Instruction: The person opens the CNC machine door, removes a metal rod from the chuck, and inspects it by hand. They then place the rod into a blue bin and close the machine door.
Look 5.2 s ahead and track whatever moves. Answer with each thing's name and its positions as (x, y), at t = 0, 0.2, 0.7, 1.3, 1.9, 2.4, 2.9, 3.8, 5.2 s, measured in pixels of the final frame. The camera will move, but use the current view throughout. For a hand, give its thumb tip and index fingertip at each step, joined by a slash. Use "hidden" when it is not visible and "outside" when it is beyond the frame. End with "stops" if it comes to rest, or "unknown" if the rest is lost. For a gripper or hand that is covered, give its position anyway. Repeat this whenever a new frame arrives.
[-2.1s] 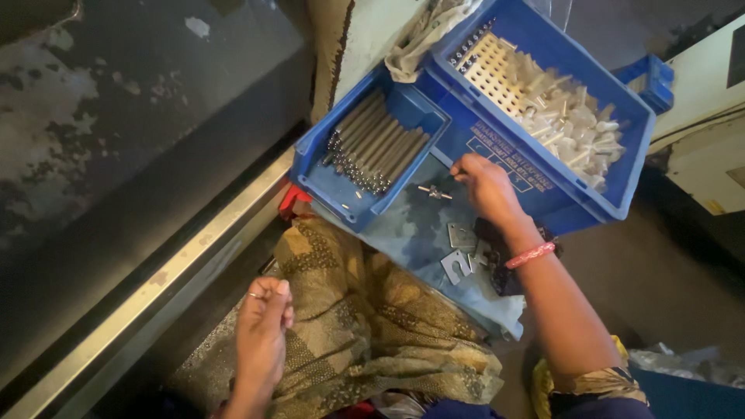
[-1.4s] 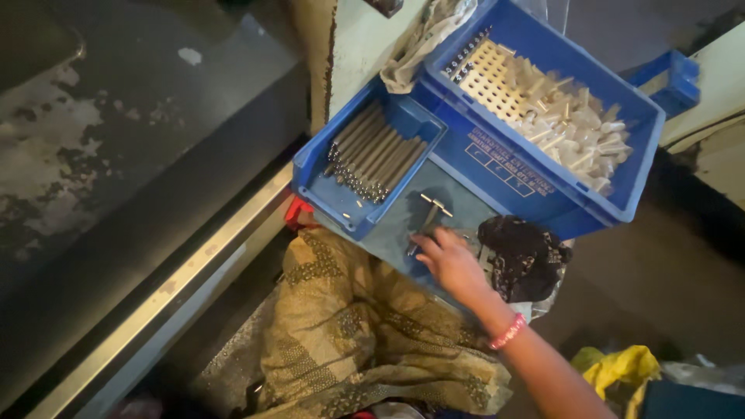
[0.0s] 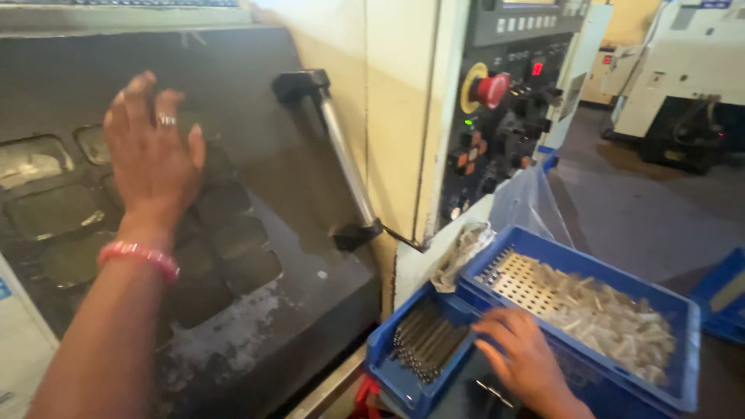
left hand: (199, 136)/(178, 108) (201, 123)/(168, 82) (210, 127)/(171, 86) (199, 125)/(166, 88) (196, 127)/(169, 89) (199, 126)/(170, 87) (196, 132)/(171, 93) (196, 131)/(172, 93) (205, 122)/(157, 65)
right hand: (483, 350)/(482, 333) (395, 279)/(388, 250) (347, 218)/(340, 201) (347, 218)/(342, 204) (350, 220)/(344, 205) (350, 221)/(345, 205) (349, 226)/(345, 210) stops

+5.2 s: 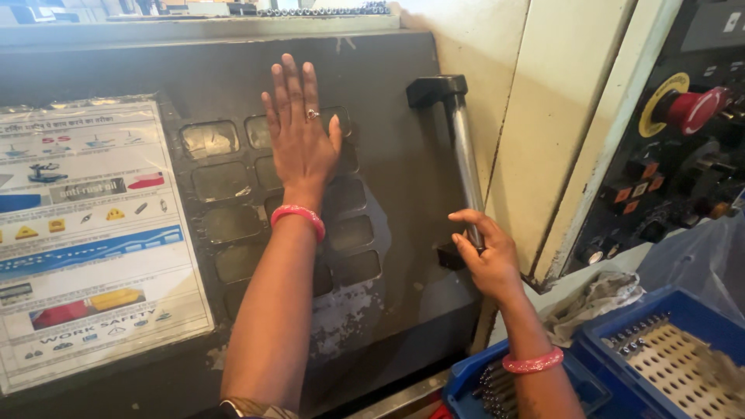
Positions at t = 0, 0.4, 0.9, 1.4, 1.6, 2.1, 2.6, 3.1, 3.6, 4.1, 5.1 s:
left hand: (335, 118)/(303, 66) (337, 120)/(309, 77) (338, 120)/(312, 76) (340, 121)/(317, 76) (340, 123)/(321, 91) (346, 126)/(334, 134) (345, 128)/(333, 134) (345, 130)/(333, 135) (346, 127)/(334, 132) (344, 129)/(332, 135) (340, 135)/(328, 138)

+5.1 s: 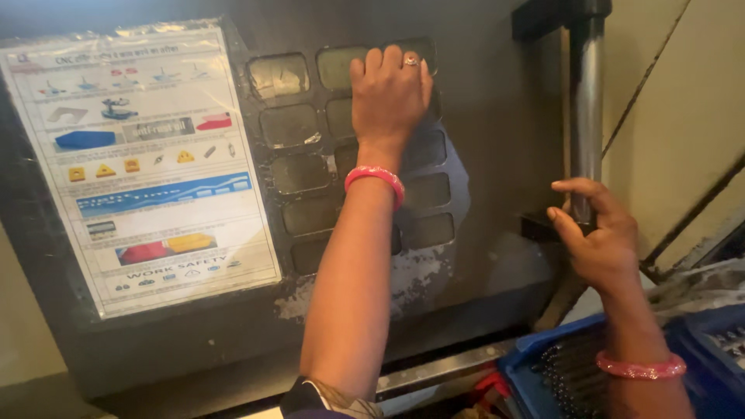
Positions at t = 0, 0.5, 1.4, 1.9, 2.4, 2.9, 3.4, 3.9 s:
left hand: (423, 63)/(408, 67) (419, 62)/(404, 68) (408, 67)/(392, 71) unknown
right hand: (550, 212)/(558, 185) (546, 208)/(554, 182) (545, 204)/(551, 179) (542, 203)/(549, 178) (542, 204)/(550, 177) (552, 207)/(562, 181) (566, 212)/(576, 185) (566, 214)/(576, 188)

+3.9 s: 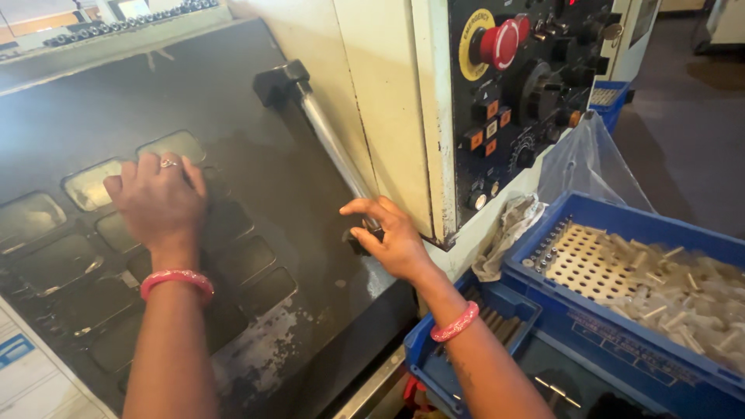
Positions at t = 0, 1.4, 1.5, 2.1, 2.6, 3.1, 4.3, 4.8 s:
dark grey sliding machine door with handle: (128, 279) (107, 280) (95, 280) (57, 306) (94, 322) outside outside outside
shiny machined metal rod: hidden hidden hidden hidden hidden (115, 359) (115, 359) (153, 348)
small metal clamp with cross pins: hidden hidden hidden hidden hidden hidden (69, 400) (116, 379)
left hand: (180, 171)/(173, 175) (144, 175)/(140, 182) (124, 189)/(130, 196) (220, 260)/(208, 257) (117, 337)/(114, 321) outside (178, 395)/(128, 381) (159, 335)/(154, 340)
right hand: (355, 232)/(348, 211) (329, 253)/(317, 227) (310, 269)/(300, 246) (264, 390)/(243, 360) (490, 220)/(492, 211) (485, 199)/(491, 193) unknown

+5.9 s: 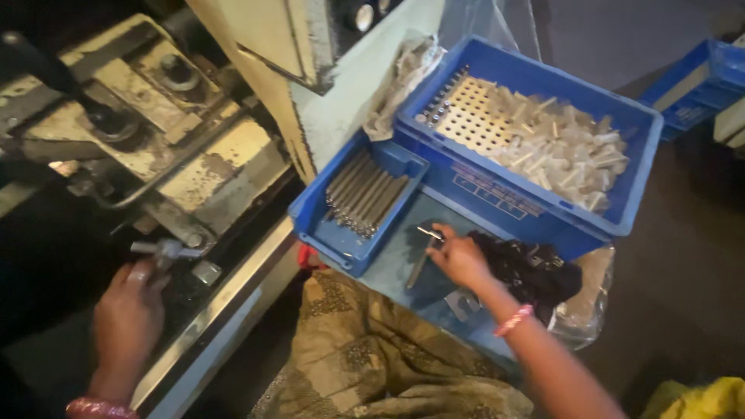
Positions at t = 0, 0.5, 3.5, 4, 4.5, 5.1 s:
shiny machined metal rod: (161, 265) (443, 245) hidden (397, 252) stops
dull grey metal rod: (420, 262) (442, 273) outside outside outside outside
small metal clamp with cross pins: (432, 234) (449, 241) outside outside outside hidden
small metal clamp with cross pins: (168, 249) (446, 229) (419, 225) stops
left hand: (160, 280)/(155, 271) (436, 264)/(437, 253) outside outside outside outside
right hand: (426, 252)/(439, 253) (436, 261)/(453, 238) unknown

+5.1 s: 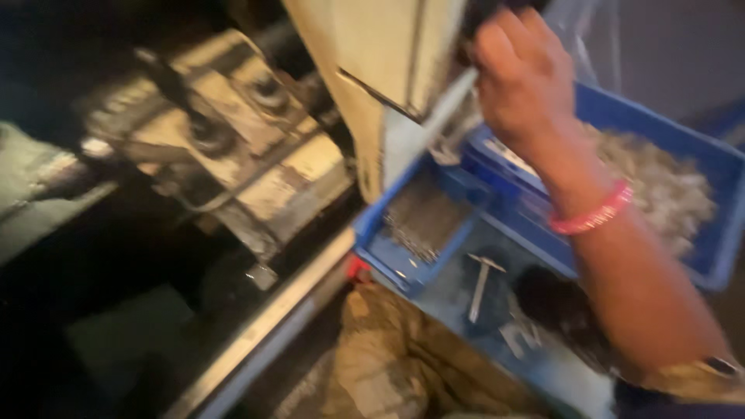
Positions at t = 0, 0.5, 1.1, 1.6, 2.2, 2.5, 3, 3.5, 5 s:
dark grey sliding machine door with handle: hidden hidden (162, 278) (173, 226) stops
shiny machined metal rod: (478, 291) (478, 291) (462, 288) (458, 293) (416, 274) (434, 297) (436, 333) (450, 326) (511, 96)
small metal clamp with cross pins: (487, 263) (465, 241) (464, 244) (465, 238) (469, 245) stops
right hand: (483, 61)/(488, 57) (462, 242)/(471, 218) (462, 268)/(471, 235) (462, 259)/(470, 220) (438, 274)/(438, 269) (444, 291)/(446, 289) (444, 327)/(454, 315) (449, 322)/(459, 309) (531, 92)/(530, 76)

